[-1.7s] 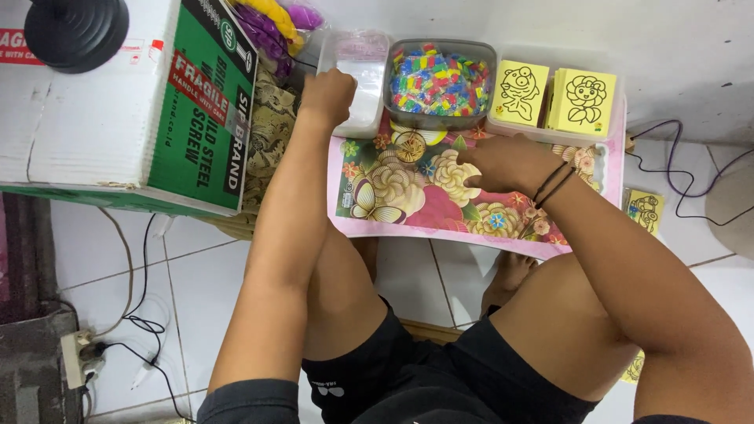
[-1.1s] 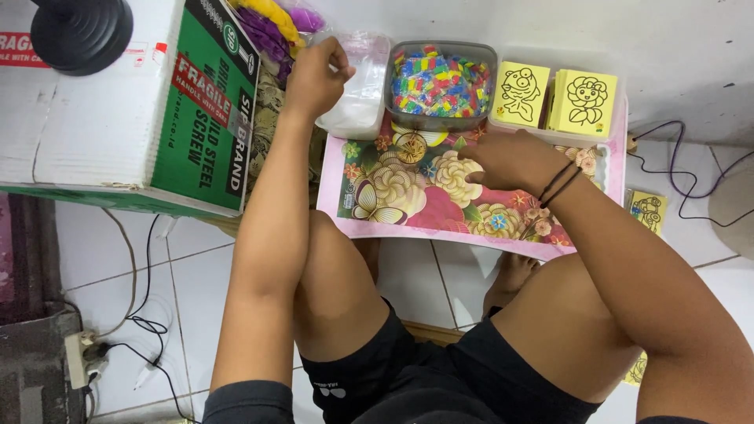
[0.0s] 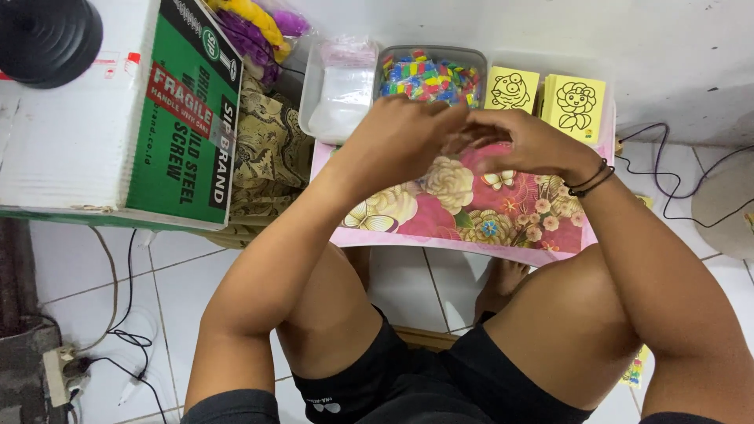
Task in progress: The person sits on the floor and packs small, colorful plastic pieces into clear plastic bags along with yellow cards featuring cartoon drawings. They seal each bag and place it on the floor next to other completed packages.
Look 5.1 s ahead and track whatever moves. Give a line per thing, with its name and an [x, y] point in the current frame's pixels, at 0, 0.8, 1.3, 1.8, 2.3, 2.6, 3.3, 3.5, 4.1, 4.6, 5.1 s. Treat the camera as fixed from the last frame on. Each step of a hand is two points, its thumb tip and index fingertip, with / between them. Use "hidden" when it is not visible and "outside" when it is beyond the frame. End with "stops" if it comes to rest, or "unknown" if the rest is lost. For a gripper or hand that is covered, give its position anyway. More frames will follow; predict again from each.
clear plastic bag: [462, 141] [461, 78] [469, 115] [475, 107] [467, 110] [467, 110] [474, 93] [487, 103] [481, 118] [462, 90] [460, 93]
left hand: [436, 129]/[457, 120] [400, 87]/[410, 40] [461, 136]/[468, 96] [450, 138]/[440, 129] [451, 132]/[435, 124] [448, 130]/[436, 125] [451, 111]/[444, 111] [481, 148]/[484, 109] [475, 118]/[466, 122] [443, 98]/[432, 101] [432, 112]/[425, 111]
right hand: [468, 176]/[447, 140] [526, 78]/[521, 75] [491, 114]/[489, 117] [510, 94]/[501, 107] [483, 137]/[480, 121] [487, 140]/[481, 133] [495, 127]/[468, 105] [494, 123]/[480, 96] [507, 109]/[505, 96] [573, 118]/[572, 87] [560, 140]/[579, 74]

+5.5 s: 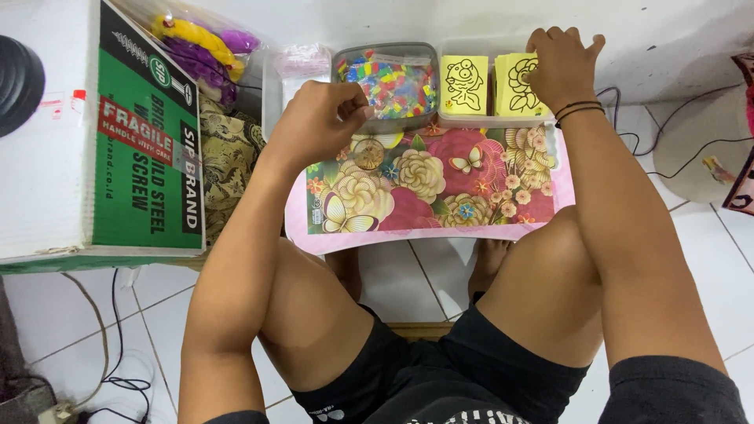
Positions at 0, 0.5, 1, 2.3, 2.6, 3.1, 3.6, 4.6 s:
clear plastic bag: [395, 85] [390, 87] [392, 97] [396, 102] [399, 105] [409, 120] stops
yellow card with flower drawing: [521, 84] [526, 80] hidden [380, 76] [379, 86] [387, 94] [373, 102] [366, 104]
left hand: [364, 115]/[361, 113] [358, 116]/[357, 112] [370, 134]/[364, 128] [378, 124]/[367, 137] [380, 125]/[369, 138] [390, 128]/[378, 140] [392, 127]/[380, 140] [391, 118]/[383, 129]
right hand: [528, 75]/[534, 53] [538, 55]/[536, 48] [507, 43]/[510, 27] [488, 50]/[490, 26] [478, 63]/[471, 32] [461, 70]/[466, 31] [454, 80]/[463, 44] [443, 94]/[444, 50]

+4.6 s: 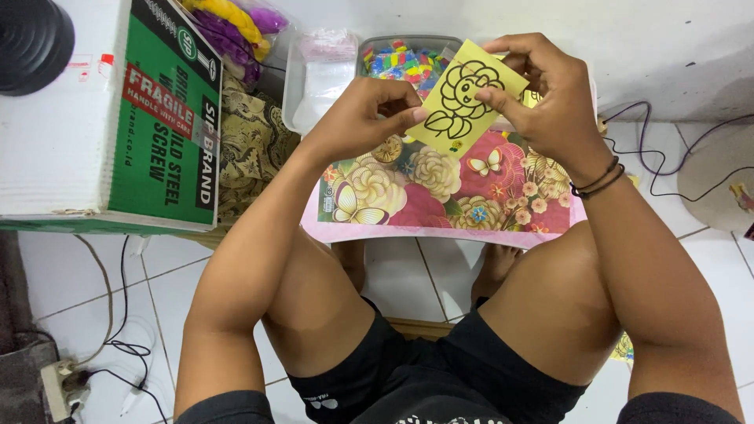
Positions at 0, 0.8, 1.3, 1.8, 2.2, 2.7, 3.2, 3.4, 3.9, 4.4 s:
clear plastic bag: [445, 120] [445, 121] [437, 131] [435, 134] [436, 132] [428, 142] [441, 125] [450, 106] [393, 86] [382, 87]
yellow card with flower drawing: [465, 100] [445, 126] [429, 141] [431, 144] [429, 144] [423, 151] [429, 146] [438, 123] [372, 100] [362, 100]
left hand: [423, 116]/[414, 126] [426, 116]/[418, 123] [424, 116]/[414, 122] [425, 120]/[412, 131] [423, 120]/[406, 126] [422, 119]/[410, 127] [421, 106]/[415, 115] [412, 118]/[410, 115] [351, 86]/[352, 81] [342, 84]/[340, 81]
right hand: [479, 96]/[488, 51] [483, 98]/[478, 91] [466, 123]/[467, 112] [463, 126]/[466, 112] [462, 120]/[455, 108] [455, 129]/[448, 117] [473, 99]/[464, 106] [482, 78]/[473, 85] [473, 95]/[462, 81] [440, 128]/[432, 107]

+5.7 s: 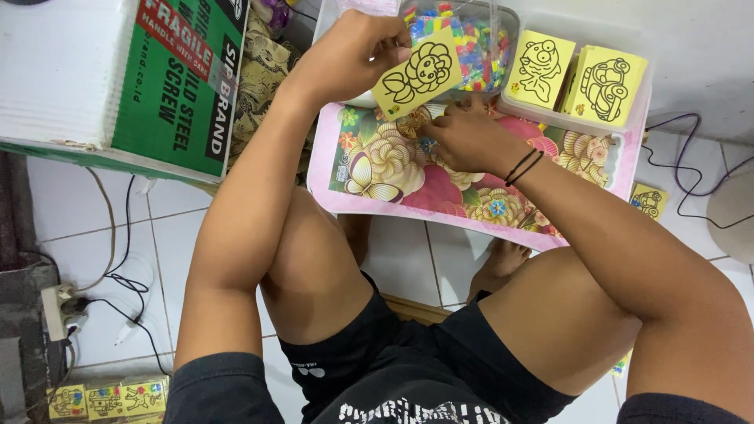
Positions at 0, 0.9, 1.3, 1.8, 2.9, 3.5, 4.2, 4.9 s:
clear plastic bag: [438, 65] [438, 61] [437, 65] [442, 69] [447, 96] [456, 100] [467, 107] [479, 101]
yellow card with flower drawing: [416, 75] [416, 73] [415, 77] [419, 83] [424, 103] [434, 106] [439, 116] [452, 109]
left hand: [405, 52]/[403, 46] [404, 53]/[403, 48] [405, 57]/[402, 51] [405, 69]/[403, 57] [416, 78]/[409, 73] [424, 78]/[413, 79] [434, 84]/[423, 86] [445, 74]/[436, 80]
right hand: [440, 143]/[429, 130] [437, 135]/[432, 132] [453, 141]/[444, 137] [524, 82]/[521, 79] [529, 65]/[530, 57] [515, 88]/[517, 74] [496, 120]/[498, 105] [516, 103]/[505, 86]

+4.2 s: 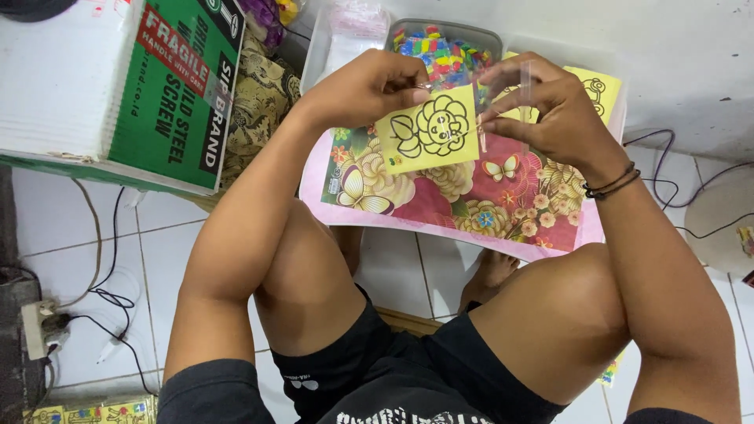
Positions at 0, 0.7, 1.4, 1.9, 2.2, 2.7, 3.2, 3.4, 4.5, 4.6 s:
clear plastic bag: [455, 120] [466, 114] [472, 76] [472, 81] [469, 84] [438, 53] [443, 58] stops
yellow card with flower drawing: [429, 128] [441, 122] [454, 93] [454, 95] [449, 96] [425, 66] [424, 73] stops
left hand: [424, 98]/[413, 100] [434, 88]/[425, 95] [437, 74]/[428, 78] [436, 80]/[432, 81] [433, 80]/[431, 78] [405, 42]/[399, 44] [404, 52]/[402, 50] stops
right hand: [482, 132]/[484, 118] [501, 116]/[490, 100] [506, 106]/[510, 86] [506, 94]/[502, 94] [494, 101]/[490, 97] [536, 57]/[529, 32] [492, 121]/[476, 85] [493, 121]/[479, 95] [493, 97]/[490, 71] [493, 95]/[494, 67]

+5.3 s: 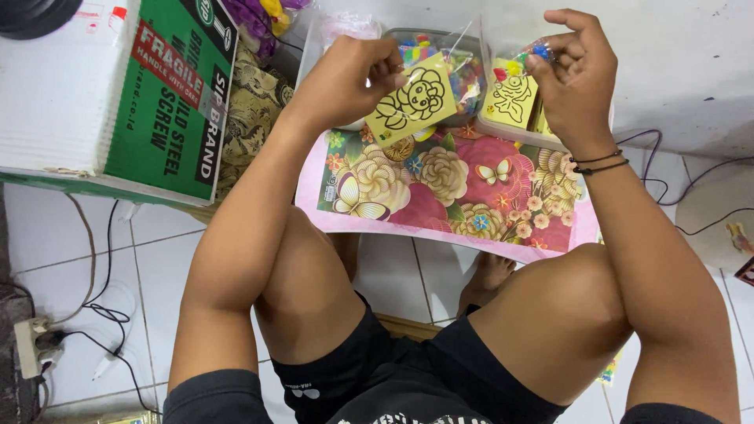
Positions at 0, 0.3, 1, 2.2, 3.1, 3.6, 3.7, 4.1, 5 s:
clear plastic bag: [428, 87] [428, 97] [424, 56] [447, 119] [465, 124] [466, 126] [471, 116] [488, 111] [485, 108]
yellow card with flower drawing: [410, 100] [409, 108] [410, 71] [424, 124] [443, 127] [442, 127] [450, 115] [470, 108] [464, 105]
small packet of colorful plastic pieces: [525, 60] [535, 62] [510, 66] [480, 102] [456, 113] [456, 117] [460, 108] [468, 94] [452, 87]
left hand: [399, 80]/[393, 74] [401, 96]/[395, 84] [394, 58]/[387, 52] [419, 92]/[413, 94] [434, 118]/[443, 96] [442, 114]/[449, 69] [444, 103]/[452, 47] [446, 99]/[454, 83] [444, 94]/[446, 79]
right hand: [532, 66]/[550, 17] [549, 58]/[558, 13] [515, 80]/[522, 41] [483, 108]/[500, 46] [465, 124]/[479, 112] [480, 121]/[477, 106] [480, 114]/[484, 102] [486, 102]/[502, 92] [481, 92]/[485, 82]

